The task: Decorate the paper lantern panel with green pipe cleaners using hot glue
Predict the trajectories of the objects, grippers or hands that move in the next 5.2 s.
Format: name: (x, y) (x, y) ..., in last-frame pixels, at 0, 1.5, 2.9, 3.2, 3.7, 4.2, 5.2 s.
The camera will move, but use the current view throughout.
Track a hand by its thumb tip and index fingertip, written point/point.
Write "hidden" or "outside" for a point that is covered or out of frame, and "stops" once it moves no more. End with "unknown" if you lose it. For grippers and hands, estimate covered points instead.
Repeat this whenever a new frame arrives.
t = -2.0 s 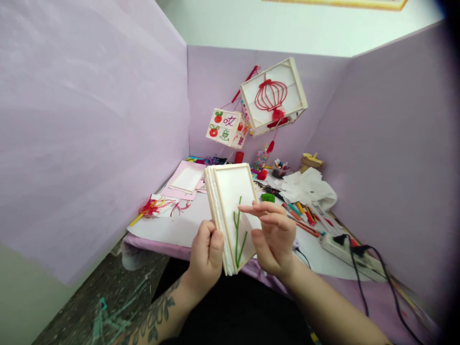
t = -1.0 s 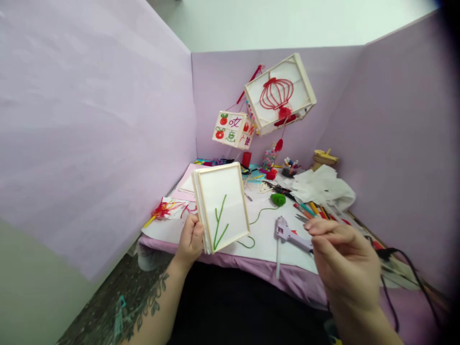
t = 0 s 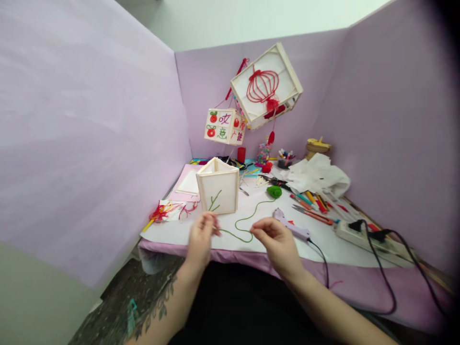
left hand: (208, 216)/(212, 218) (219, 237)/(219, 239) (205, 236)/(208, 237) (209, 239)/(214, 242) (219, 239)/(221, 240) (218, 238)/(218, 244) (214, 238)/(216, 242)
right hand: (251, 230)/(253, 231) (235, 235)/(227, 233) (238, 236)/(230, 234) (237, 237)/(230, 235) (234, 241)/(226, 238) stops

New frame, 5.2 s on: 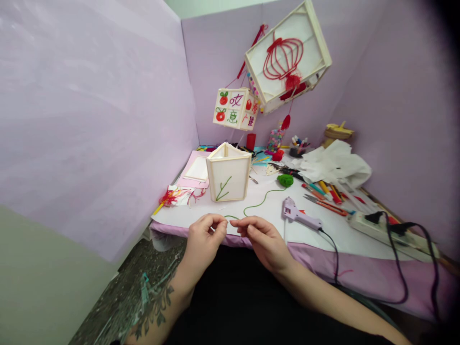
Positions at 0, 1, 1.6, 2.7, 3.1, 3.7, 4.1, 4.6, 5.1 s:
left hand: (225, 222)/(226, 226) (232, 235)/(233, 231) (250, 245)/(242, 254) (249, 251)/(248, 266) (248, 248)/(242, 262) (243, 234)/(241, 246) (240, 226)/(241, 235) (256, 222)/(263, 219) (249, 232)/(256, 229)
right hand: (247, 227)/(239, 224) (238, 237)/(242, 243) (249, 241)/(264, 252) (259, 260)/(247, 257) (254, 252)/(245, 251) (286, 212)/(270, 206) (293, 206)/(276, 201) (267, 226)/(252, 223) (263, 230)/(251, 231)

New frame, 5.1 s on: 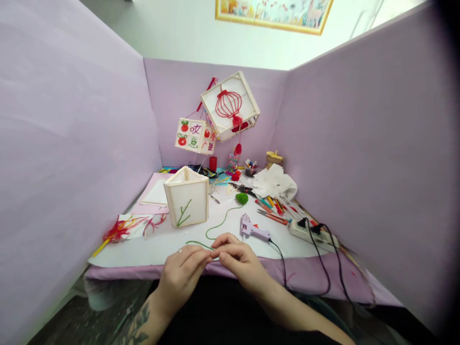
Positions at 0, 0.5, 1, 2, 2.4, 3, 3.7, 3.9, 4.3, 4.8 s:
left hand: (207, 260)/(212, 256) (204, 264)/(205, 267) (203, 261)/(207, 262) (201, 257)/(205, 257) (201, 258)/(201, 256) (200, 261)/(206, 265) (199, 263)/(204, 269) (200, 263)/(204, 270) (198, 257)/(200, 253) (197, 264)/(205, 257)
right hand: (218, 256)/(208, 259) (212, 262)/(207, 266) (210, 261)/(208, 270) (208, 262)/(208, 265) (207, 265)/(205, 263) (209, 268)/(210, 275) (207, 271)/(207, 273) (207, 268)/(208, 271) (205, 270)/(201, 262) (209, 273)/(204, 273)

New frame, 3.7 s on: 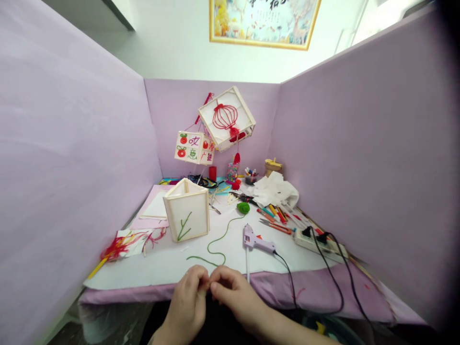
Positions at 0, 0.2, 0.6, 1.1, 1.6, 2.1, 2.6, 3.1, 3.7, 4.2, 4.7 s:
left hand: (201, 281)/(206, 288) (202, 281)/(206, 289) (200, 275)/(202, 270) (199, 282)/(207, 274) (205, 277)/(203, 287) (209, 282)/(206, 294) (206, 293)/(206, 298) (207, 290)/(204, 295) (206, 286)/(207, 293) (201, 274)/(203, 284) (168, 233)/(159, 231)
right hand: (210, 290)/(210, 292) (210, 287)/(210, 290) (208, 289)/(203, 280) (211, 292)/(206, 293) (217, 296)/(204, 283) (220, 294)/(205, 291) (215, 305)/(207, 303) (216, 302)/(208, 302) (215, 303)/(204, 296) (219, 295)/(201, 282) (274, 246)/(280, 257)

